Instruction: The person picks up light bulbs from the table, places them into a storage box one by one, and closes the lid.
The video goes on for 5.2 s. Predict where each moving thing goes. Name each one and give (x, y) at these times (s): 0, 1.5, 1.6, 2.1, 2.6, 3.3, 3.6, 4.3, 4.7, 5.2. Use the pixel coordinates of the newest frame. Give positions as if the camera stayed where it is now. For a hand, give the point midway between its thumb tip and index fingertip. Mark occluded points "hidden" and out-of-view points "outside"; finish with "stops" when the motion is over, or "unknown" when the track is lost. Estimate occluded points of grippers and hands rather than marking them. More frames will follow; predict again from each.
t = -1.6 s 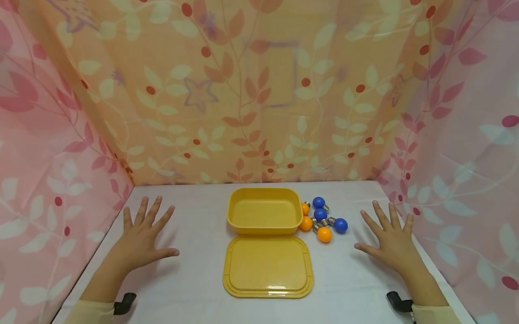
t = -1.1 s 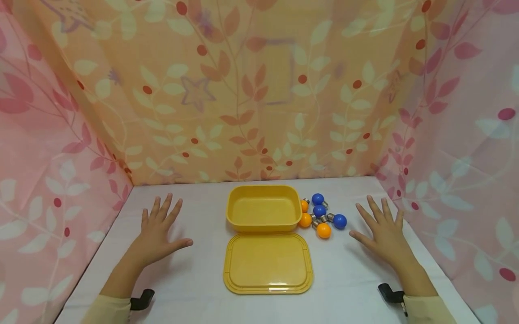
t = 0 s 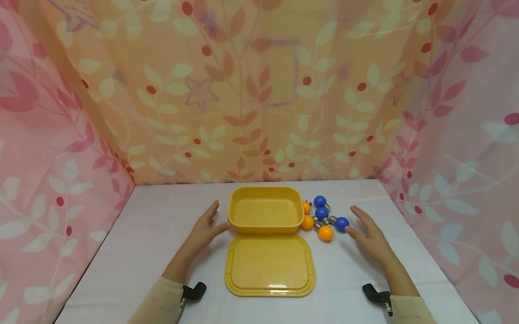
blue light bulb: (341, 224) (342, 222) (341, 218) (329, 207) (309, 196) (281, 194) (272, 197) (255, 203) (248, 208) (248, 221)
right hand: (348, 218) (344, 223) (344, 220) (331, 207) (310, 197) (281, 196) (272, 197) (255, 202) (247, 207) (243, 215)

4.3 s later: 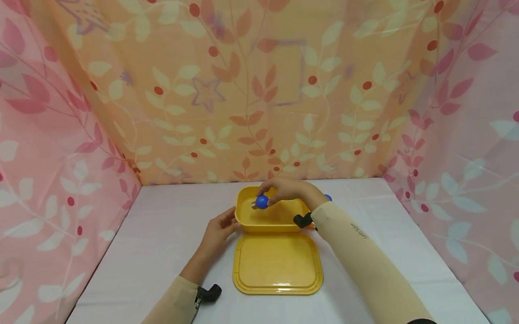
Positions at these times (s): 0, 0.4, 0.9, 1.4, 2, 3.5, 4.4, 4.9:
blue light bulb: (262, 202) (255, 207) (255, 221) stops
right hand: (262, 201) (254, 206) (250, 214) (264, 203) (294, 211) (331, 231) (331, 233) (332, 225)

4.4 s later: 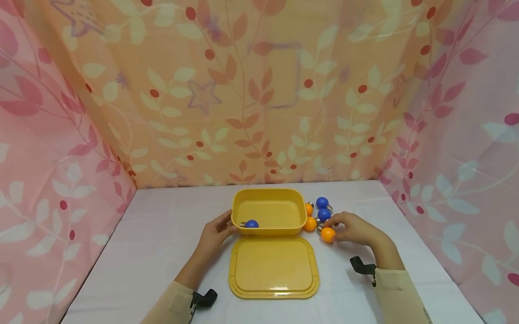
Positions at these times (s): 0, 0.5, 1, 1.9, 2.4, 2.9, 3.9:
orange light bulb: (328, 234) (329, 225) (317, 213) (275, 193) (258, 195) (249, 201) (241, 214)
right hand: (327, 235) (329, 227) (317, 213) (273, 194) (257, 196) (248, 202) (257, 205)

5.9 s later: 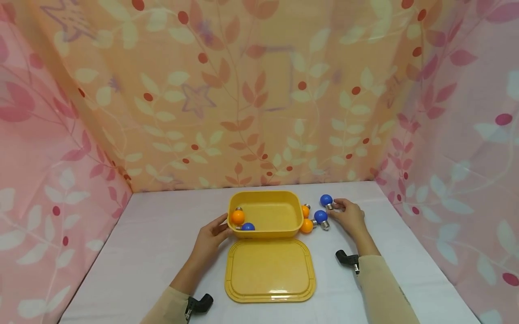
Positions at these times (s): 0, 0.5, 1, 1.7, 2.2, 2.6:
blue light bulb: (326, 201) (326, 200) (328, 199) (317, 189) (294, 185) (274, 190)
right hand: (332, 207) (332, 206) (334, 205) (324, 193) (302, 187) (281, 188)

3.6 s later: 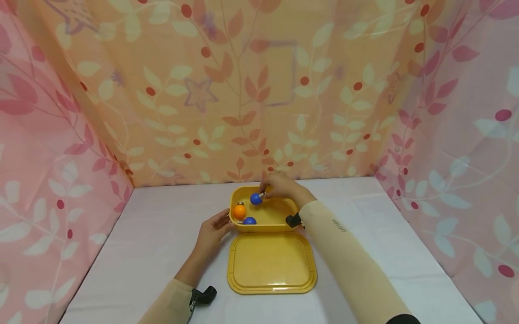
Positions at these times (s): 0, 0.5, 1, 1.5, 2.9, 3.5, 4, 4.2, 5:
blue light bulb: (256, 199) (269, 199) stops
blue light bulb: hidden (322, 211) (322, 211) (322, 211) (322, 211) (321, 212) (319, 211) (320, 212) (310, 193)
right hand: (260, 196) (255, 195) (268, 187) (294, 194) (327, 211) (325, 219) (325, 218) (325, 216) (317, 197)

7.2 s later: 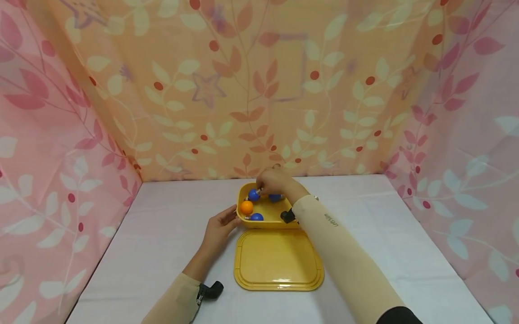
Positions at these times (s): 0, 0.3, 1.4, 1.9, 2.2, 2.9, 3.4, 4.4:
orange light bulb: (316, 220) (316, 220) (316, 220) (316, 220) (316, 220) (316, 220) (316, 221) (306, 198)
right hand: (258, 193) (256, 194) (287, 186) (314, 199) (320, 206) (323, 215) (320, 220) (312, 196)

